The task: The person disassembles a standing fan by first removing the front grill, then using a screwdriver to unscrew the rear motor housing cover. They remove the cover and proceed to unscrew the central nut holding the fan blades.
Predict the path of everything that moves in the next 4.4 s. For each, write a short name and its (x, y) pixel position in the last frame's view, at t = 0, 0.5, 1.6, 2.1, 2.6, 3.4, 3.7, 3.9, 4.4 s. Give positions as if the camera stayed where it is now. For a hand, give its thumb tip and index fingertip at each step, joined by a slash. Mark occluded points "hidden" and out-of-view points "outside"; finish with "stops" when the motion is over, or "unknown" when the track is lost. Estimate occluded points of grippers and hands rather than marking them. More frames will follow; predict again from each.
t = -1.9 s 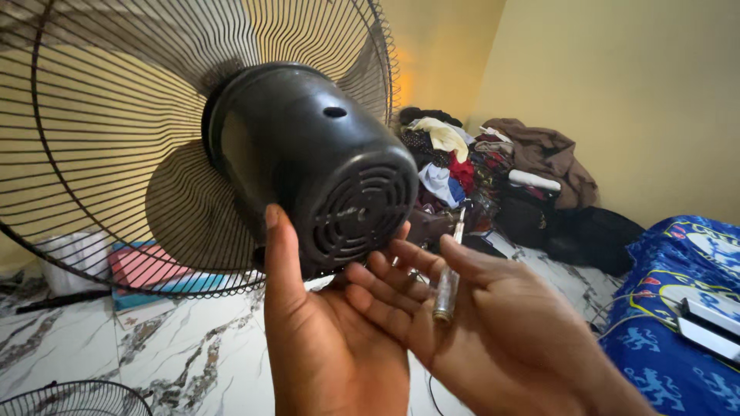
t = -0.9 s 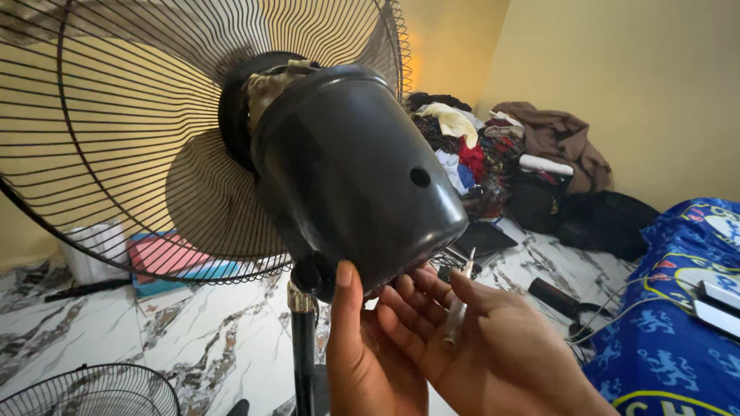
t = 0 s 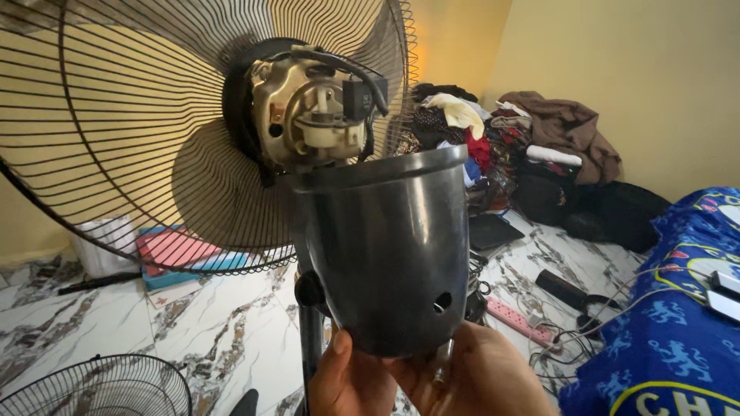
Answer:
black plastic motor cover: (385, 252) (366, 260) (385, 261) (413, 283) (388, 282) (380, 250) (371, 245) stops
clear-handled tester screwdriver: (442, 364) hidden hidden hidden hidden (397, 400) outside outside outside
left hand: (342, 333)/(359, 281) (312, 332)/(347, 295) (321, 342)/(339, 291) (321, 331)/(346, 298) (308, 333)/(341, 310) (289, 360)/(310, 298) (271, 346)/(312, 319) (277, 388)/(303, 378) outside
right hand: (441, 307)/(407, 302) (393, 325)/(367, 316) (390, 304)/(361, 298) (372, 306)/(345, 302) (380, 326)/(356, 324) (391, 356)/(369, 357) (386, 378)/(360, 382) (382, 380)/(354, 390) outside

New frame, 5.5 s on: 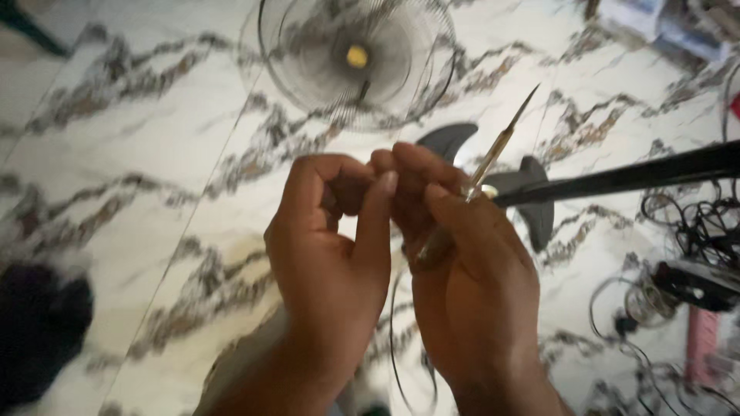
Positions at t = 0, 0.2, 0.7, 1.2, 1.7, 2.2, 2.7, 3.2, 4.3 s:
clear-handled tester screwdriver: (476, 179) (534, 107) hidden hidden hidden hidden hidden outside hidden
left hand: (389, 177)/(371, 175) (391, 148)/(363, 135) unknown
right hand: (453, 192)/(406, 159) (485, 140)/(410, 102) unknown

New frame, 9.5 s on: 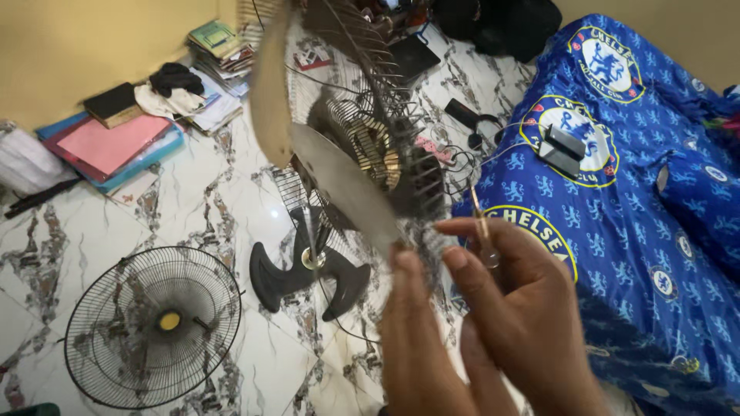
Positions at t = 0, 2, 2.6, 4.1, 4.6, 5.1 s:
clear-handled tester screwdriver: (482, 231) (419, 214) (466, 194) (381, 337) (344, 203) (356, 203)
standing fan head with rear grill and motor: (364, 144) (374, 204) (374, 204) (390, 208) (365, 174) (349, 149)
grey fan blades: (312, 156) hidden (353, 185) (341, 193) (306, 170) (305, 143)
right hand: (454, 255)/(450, 234) (433, 225)/(426, 210) (453, 191)/(445, 185) (381, 342)/(381, 317) (357, 221)/(355, 202) (360, 207)/(357, 191)

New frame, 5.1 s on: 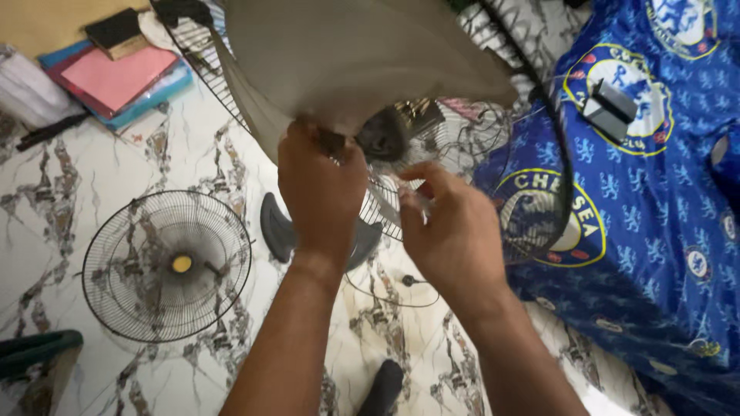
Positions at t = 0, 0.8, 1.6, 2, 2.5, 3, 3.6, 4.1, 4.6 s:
clear-handled tester screwdriver: (405, 188) (398, 184) (357, 212) (361, 216) (360, 212) (356, 205) (346, 199) (348, 192) (342, 194)
standing fan head with rear grill and motor: (399, 121) (406, 134) (353, 144) stops
grey fan blades: (341, 104) (354, 118) (306, 144) (312, 159) (317, 158) (314, 162) (303, 152) stops
left hand: (351, 139)/(327, 136) (364, 161)/(349, 163) (333, 179)/(328, 173) (337, 187)/(327, 180) (343, 191)/(338, 190) (340, 192)/(336, 187) (329, 194)/(323, 184) (329, 194)/(322, 186) (329, 187)/(317, 177)
right hand: (409, 194)/(407, 174) (403, 196)/(401, 183) (370, 212)/(362, 204) (371, 229)/(370, 217) (376, 220)/(373, 208) (372, 215)/(373, 203) (359, 203)/(359, 197) (357, 194)/(369, 209) (355, 210)/(353, 205)

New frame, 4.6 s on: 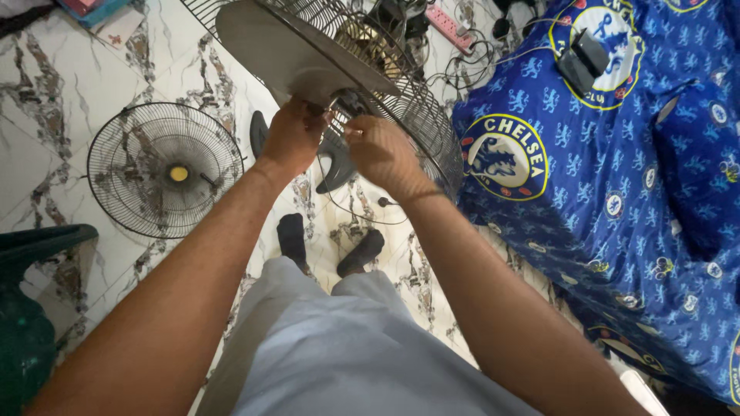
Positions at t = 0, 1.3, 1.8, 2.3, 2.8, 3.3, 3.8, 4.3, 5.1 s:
right hand: (352, 140)/(349, 134) (349, 123)/(341, 127) (344, 126)/(340, 135) (351, 139)/(345, 131) (360, 123)/(363, 147) (363, 123)/(358, 133) (347, 125)/(346, 132) (339, 137)/(335, 128) (333, 122)/(333, 129)

